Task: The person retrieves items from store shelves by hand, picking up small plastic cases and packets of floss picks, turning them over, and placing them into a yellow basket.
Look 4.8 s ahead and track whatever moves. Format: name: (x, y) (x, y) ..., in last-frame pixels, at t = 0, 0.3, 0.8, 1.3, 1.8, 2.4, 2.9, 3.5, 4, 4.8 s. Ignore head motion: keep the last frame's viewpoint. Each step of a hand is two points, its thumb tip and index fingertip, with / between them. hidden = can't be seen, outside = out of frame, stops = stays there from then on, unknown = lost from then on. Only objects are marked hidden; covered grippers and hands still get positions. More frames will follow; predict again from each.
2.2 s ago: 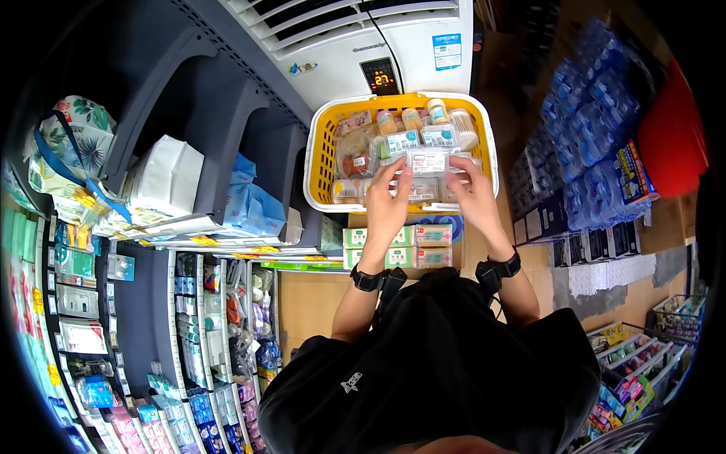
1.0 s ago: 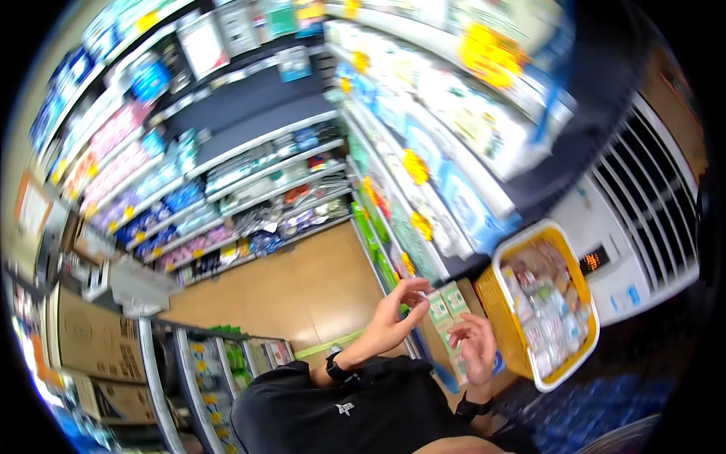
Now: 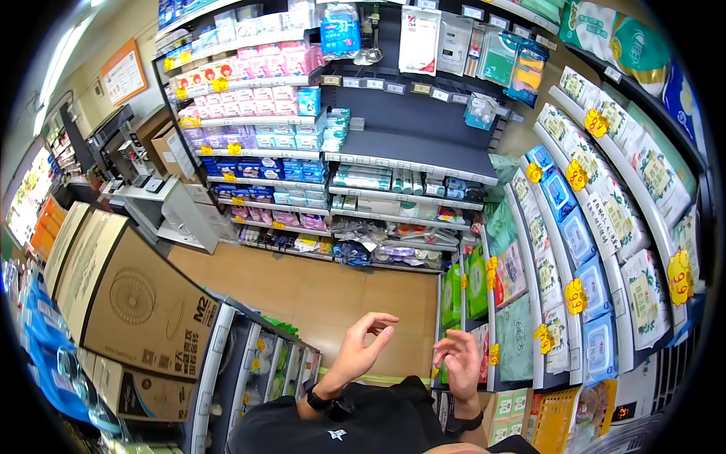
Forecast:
clear plastic floss pick case: (356, 121) (356, 121) (356, 121) (356, 121) (356, 121) (356, 121) (360, 122) (364, 123) (368, 115) (390, 114)
left hand: (392, 331)/(395, 321) (392, 304)/(396, 296) (398, 212)/(395, 205) (380, 186)/(376, 188) (363, 147)/(359, 149) (362, 132)/(355, 121) (360, 130)/(358, 120) (357, 124)/(360, 119) (363, 125)/(362, 107) (385, 124)/(379, 108)
right hand: (446, 357)/(450, 331) (446, 320)/(447, 298) (451, 218)/(447, 203) (447, 179)/(444, 173) (418, 143)/(416, 139) (388, 146)/(387, 142) (402, 149)/(402, 147) (395, 147)/(395, 145) (388, 134)/(389, 129) (404, 129)/(406, 119)

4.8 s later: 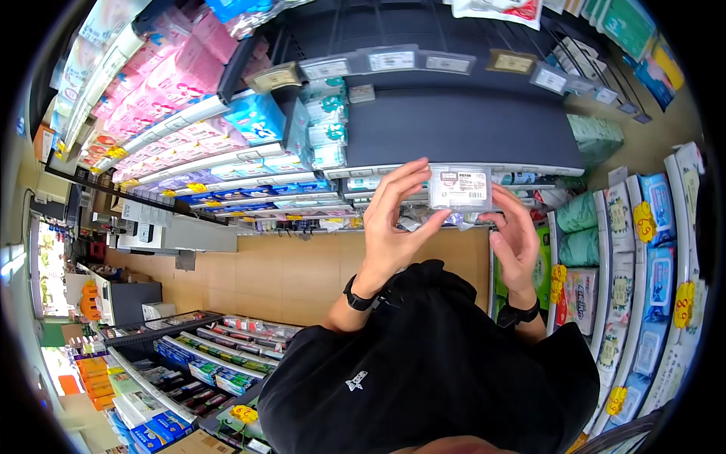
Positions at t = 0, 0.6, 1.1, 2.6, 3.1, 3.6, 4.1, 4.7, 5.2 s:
clear plastic floss pick case: (459, 188) (553, 248) (566, 286) (574, 343) (570, 338) (567, 328) (553, 335) (560, 326) (560, 340)
left hand: (447, 214)/(427, 172) (535, 267)/(528, 237) (548, 302)/(547, 276) (547, 350)/(551, 349) (547, 346)/(561, 324) (546, 344)/(558, 314) (544, 332)/(530, 333) (542, 334)/(544, 305) (538, 352)/(552, 324)
right hand: (495, 232)/(496, 192) (569, 293)/(578, 251) (575, 324)/(584, 287) (568, 370)/(593, 346) (569, 364)/(589, 334) (572, 342)/(582, 320) (568, 333)/(566, 324) (565, 342)/(577, 322) (561, 355)/(579, 343)

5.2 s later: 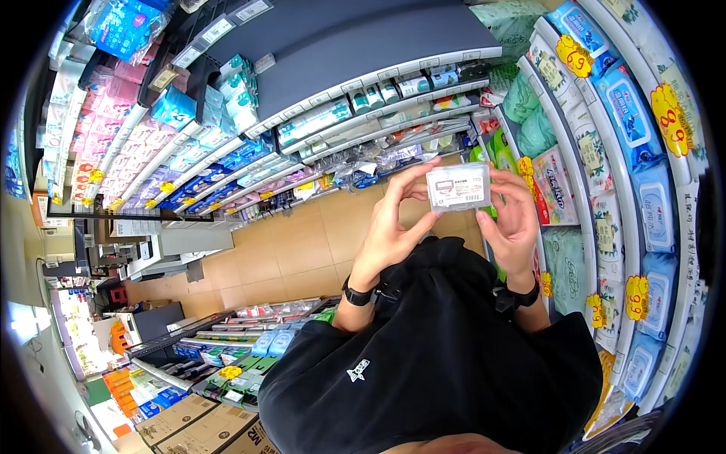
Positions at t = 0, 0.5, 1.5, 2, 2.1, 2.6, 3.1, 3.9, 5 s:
clear plastic floss pick case: (458, 187) (458, 212) (463, 383) (516, 429) (527, 434) (565, 451) (609, 439) (624, 408) hidden
left hand: (442, 215)/(429, 167) (436, 237)/(427, 189) (439, 393)/(433, 369) (498, 435)/(511, 419) (511, 438)/(526, 424) (560, 450)/(571, 443) (609, 435)/(615, 429) (626, 404)/(629, 393) (469, 445)/(479, 435)
right hand: (480, 213)/(493, 185) (476, 239)/(494, 197) (471, 395)/(494, 377) (511, 438)/(538, 428) (517, 444)/(542, 436) outside (595, 450)/(603, 445) (614, 420)/(620, 415) (513, 447)/(526, 426)

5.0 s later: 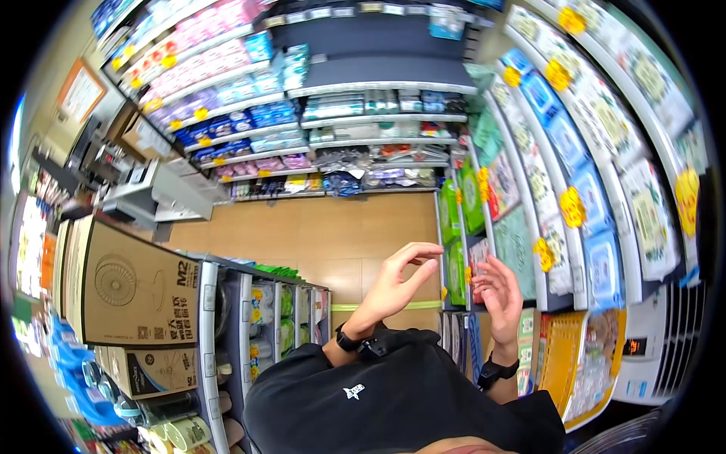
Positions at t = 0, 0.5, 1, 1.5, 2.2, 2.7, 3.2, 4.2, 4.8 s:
clear plastic floss pick case: (319, 57) (319, 57) (319, 57) (319, 57) (319, 57) (319, 57) (319, 57) (333, 66) (339, 70)
left hand: (434, 264)/(442, 251) (327, 236)/(334, 223) (315, 199)/(318, 189) (328, 128)/(328, 122) (329, 109)/(329, 107) (326, 76)/(319, 76) (326, 67)/(315, 59) (339, 75)/(329, 64) (340, 75)/(327, 71)
right hand: (486, 291)/(492, 256) (391, 254)/(394, 218) (375, 199)/(375, 172) (386, 116)/(384, 99) (368, 96)/(368, 81) (353, 59)/(357, 48) (344, 53)/(350, 45) (351, 70)/(354, 65) (345, 74)/(351, 69)

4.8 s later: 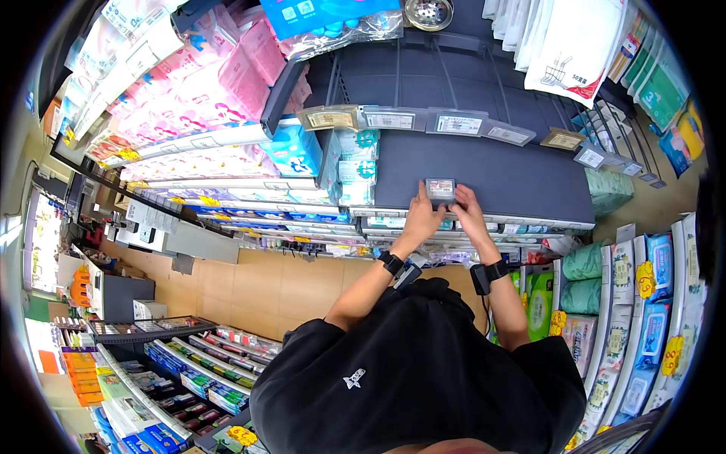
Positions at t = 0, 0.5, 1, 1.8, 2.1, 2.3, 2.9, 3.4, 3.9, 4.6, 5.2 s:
clear plastic floss pick case: (440, 190) (464, 205) (512, 284) (523, 391) (524, 400) (524, 402) (523, 411) (518, 423) (519, 416) (515, 421) (510, 415)
left hand: (444, 209)/(418, 184) (452, 219)/(436, 192) (494, 299)/(484, 269) (505, 407)/(505, 386) (505, 413)/(509, 391) (501, 418)/(509, 396) (499, 427)/(511, 407) (496, 438)/(509, 418) (496, 430)/(502, 418) (499, 429)/(507, 416) (494, 421)/(494, 411)
right hand: (451, 205)/(457, 185) (482, 239)/(491, 206) (528, 323)/(541, 287) (529, 411)/(544, 389) (531, 420)/(545, 403) (531, 419)/(546, 404) (528, 418)/(542, 409) (524, 433)/(543, 410) (544, 413)/(527, 416) (536, 423)/(535, 413) (524, 420)/(531, 405)

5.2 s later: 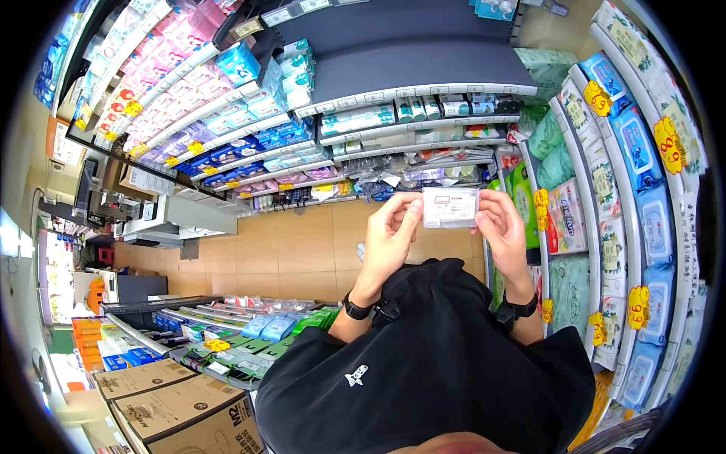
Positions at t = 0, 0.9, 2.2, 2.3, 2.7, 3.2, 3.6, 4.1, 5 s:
clear plastic floss pick case: (450, 208) (446, 229) (497, 372) (502, 393) (526, 444) outside (598, 446) (604, 427) hidden
left hand: (421, 205)/(424, 201) (415, 236)/(411, 229) (474, 373)/(475, 360) (483, 393)/(484, 381) (516, 438)/(523, 430) outside (595, 447)/(603, 440) (599, 422)/(608, 416) (559, 438)/(571, 431)
right hand: (476, 216)/(476, 195) (472, 233)/(467, 211) (502, 390)/(525, 361) (503, 409)/(525, 383) outside/(540, 445) outside (583, 452)/(594, 450) (591, 439)/(601, 435) outside/(578, 437)

